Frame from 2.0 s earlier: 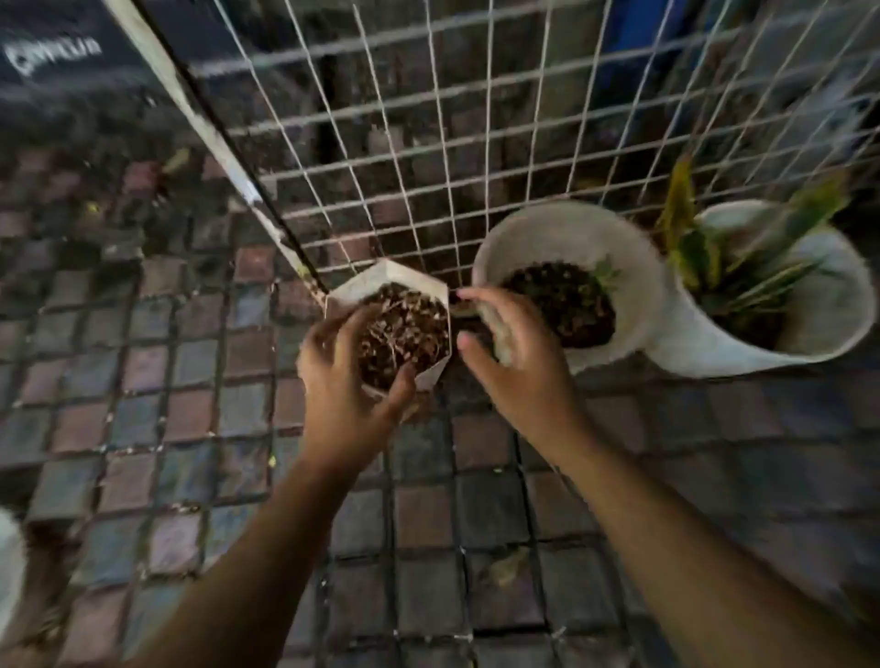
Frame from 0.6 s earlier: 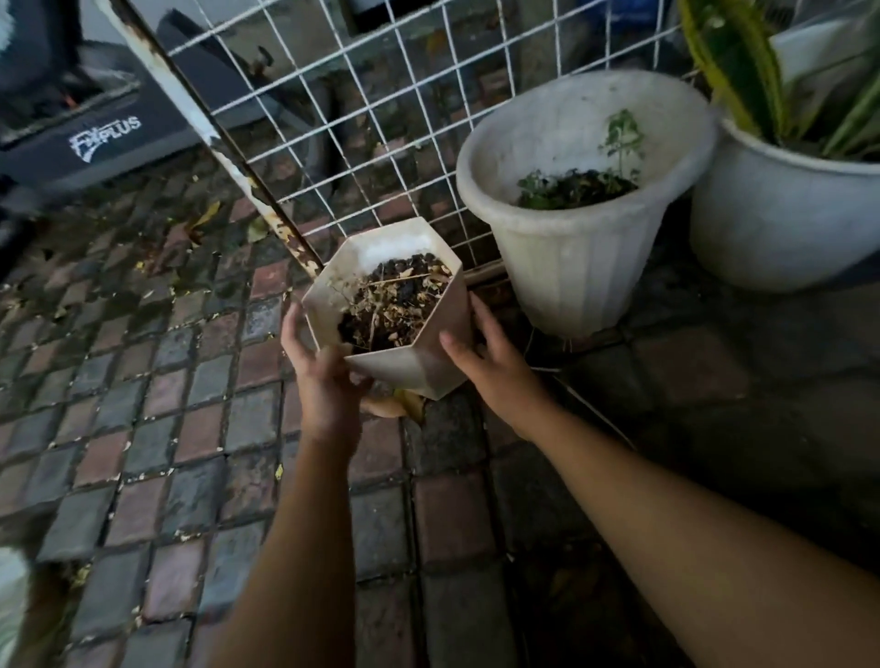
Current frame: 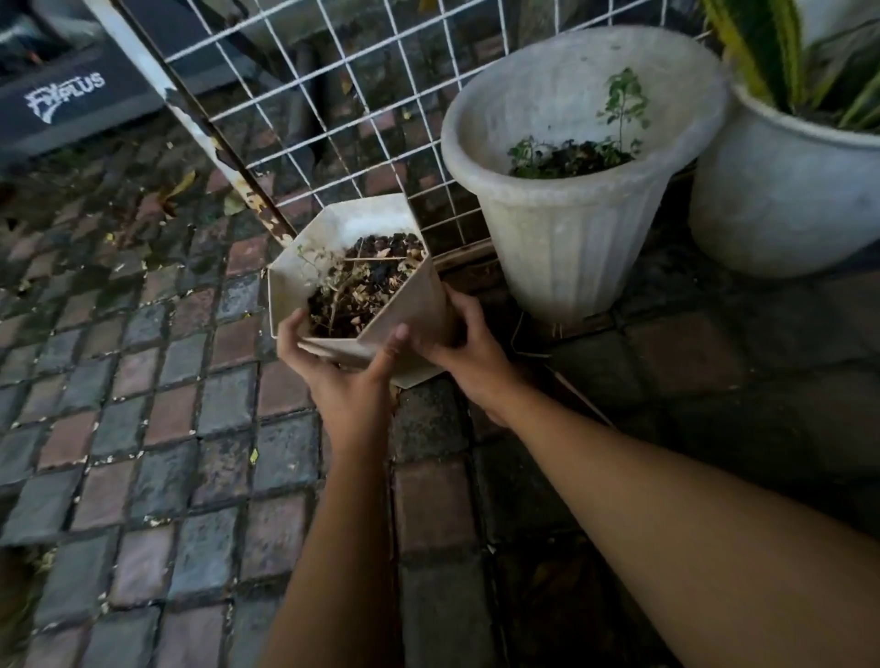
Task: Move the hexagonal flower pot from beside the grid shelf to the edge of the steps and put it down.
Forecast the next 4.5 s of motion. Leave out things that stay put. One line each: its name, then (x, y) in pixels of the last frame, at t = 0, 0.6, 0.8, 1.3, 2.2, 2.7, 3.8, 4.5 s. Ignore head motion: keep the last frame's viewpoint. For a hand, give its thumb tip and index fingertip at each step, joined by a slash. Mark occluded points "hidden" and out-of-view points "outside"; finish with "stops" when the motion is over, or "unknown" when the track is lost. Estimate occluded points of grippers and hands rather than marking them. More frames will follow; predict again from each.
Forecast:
white hexagonal flower pot: (362, 292) (362, 300) (361, 300) (341, 259) hidden hidden hidden hidden
left hand: (410, 329)/(316, 304) (390, 361)/(307, 328) (396, 349)/(305, 324) (343, 308)/(238, 247) unknown
right hand: (407, 341)/(438, 291) (426, 342)/(445, 294) (412, 346)/(438, 281) (374, 319)/(423, 241) unknown

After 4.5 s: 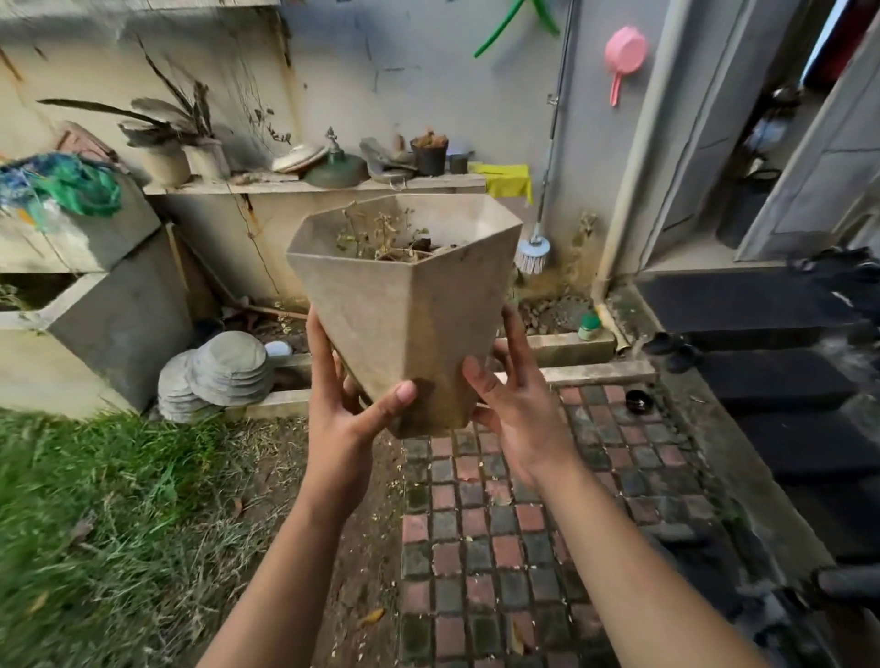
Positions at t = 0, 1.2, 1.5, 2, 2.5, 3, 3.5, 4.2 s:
white hexagonal flower pot: (407, 306) (452, 274) (446, 338) (446, 379) (444, 384) stops
left hand: (421, 383)/(325, 295) (461, 296)/(433, 284) (453, 356)/(429, 341) (453, 394)/(425, 379) (451, 401)/(428, 389) (445, 413)/(428, 394) (428, 376)/(428, 365) (421, 383)/(426, 373)
right hand: (457, 364)/(494, 296) (468, 276)/(473, 274) (457, 343)/(464, 338) (457, 392)/(460, 383) (456, 394)/(460, 385) (452, 404)/(459, 391) (454, 388)/(459, 377) (453, 385)/(451, 373)

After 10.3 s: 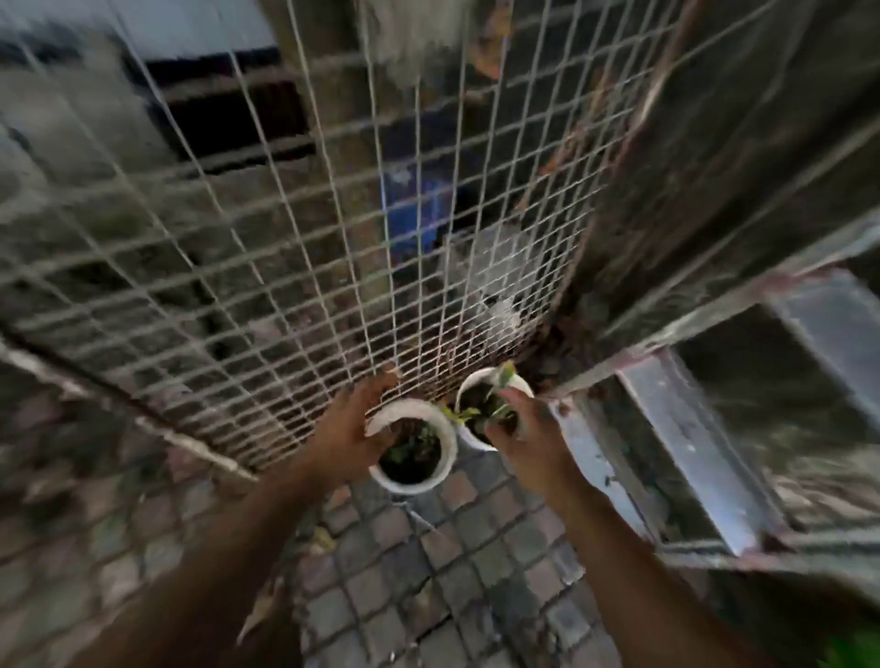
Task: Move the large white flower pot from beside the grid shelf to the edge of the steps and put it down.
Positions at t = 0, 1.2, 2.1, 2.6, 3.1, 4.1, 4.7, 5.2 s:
large white ribbed flower pot: (410, 446) (406, 445) (392, 436) (378, 443) (363, 440) (110, 541) hidden hidden
left hand: (401, 427)/(387, 390) (415, 483)/(389, 473) (417, 491)/(360, 461) (398, 496)/(347, 469) (383, 495)/(329, 467) outside unknown
right hand: (481, 428)/(491, 395) (424, 481)/(435, 439) (415, 478)/(425, 441) (417, 494)/(417, 441) (407, 504)/(416, 443) (228, 651)/(237, 506) unknown

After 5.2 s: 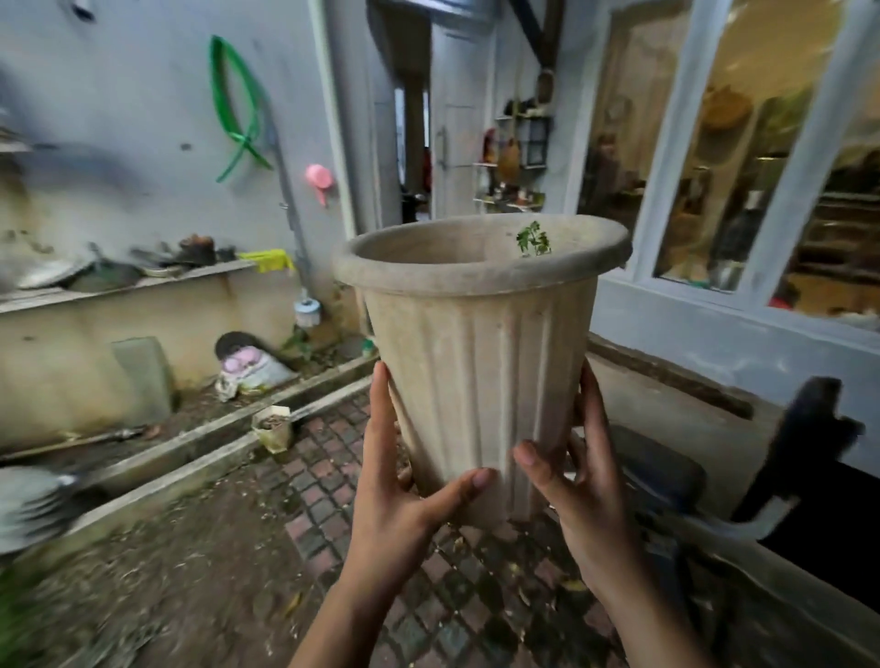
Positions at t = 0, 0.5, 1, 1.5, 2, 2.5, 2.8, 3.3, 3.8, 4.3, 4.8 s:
large white ribbed flower pot: (481, 361) (360, 263) (334, 235) (319, 232) (298, 266) (313, 339) (319, 370) (326, 387) stops
left hand: (502, 484)/(380, 359) (379, 335)/(305, 280) (351, 280)/(298, 251) (330, 260)/(289, 243) (303, 285)/(275, 272) (316, 353)/(294, 344) (323, 388)/(303, 382) (328, 403)/(314, 391) (330, 410)/(312, 399) (317, 412)/(312, 403) (307, 397)/(302, 387)
right hand: (521, 457)/(582, 362) (394, 321)/(421, 271) (361, 273)/(381, 249) (337, 257)/(345, 243) (316, 285)/(325, 276) (324, 352)/(330, 340) (331, 383)/(335, 369) (336, 402)/(339, 391) (338, 390)/(337, 389) (334, 387)/(338, 386) (335, 387)/(341, 379)

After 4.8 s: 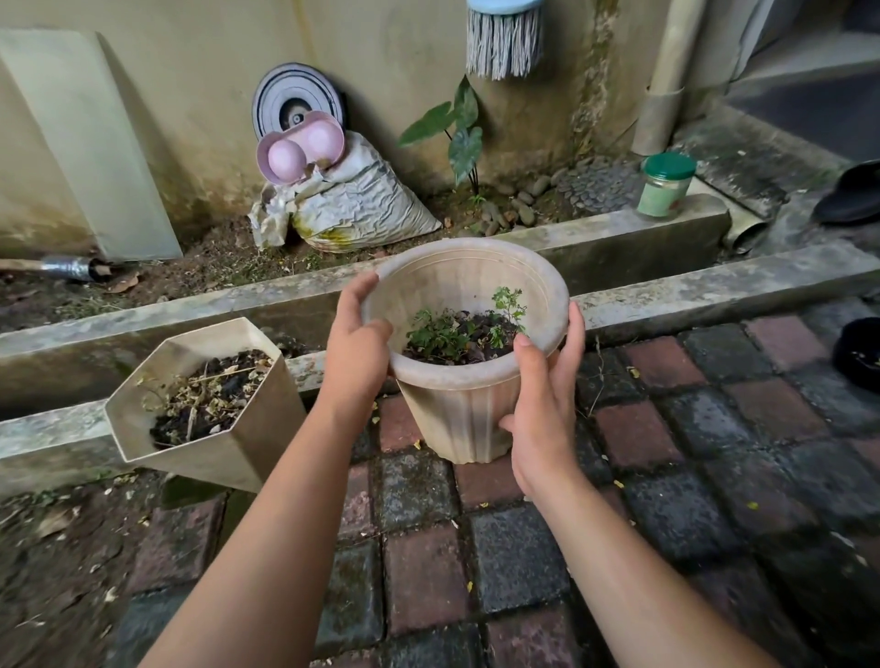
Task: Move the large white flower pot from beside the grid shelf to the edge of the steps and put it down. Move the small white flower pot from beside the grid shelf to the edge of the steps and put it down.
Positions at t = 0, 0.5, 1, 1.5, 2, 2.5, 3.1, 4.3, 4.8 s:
large white ribbed flower pot: (465, 347) (487, 347) (486, 347) (487, 360) hidden hidden hidden hidden hidden
left hand: (382, 331)/(376, 276) (424, 342)/(413, 297) (416, 349)/(411, 298) (419, 340)/(406, 289) unknown
right hand: (519, 333)/(568, 293) (569, 310)/(584, 267) (546, 324)/(573, 271) (547, 327)/(574, 275) unknown

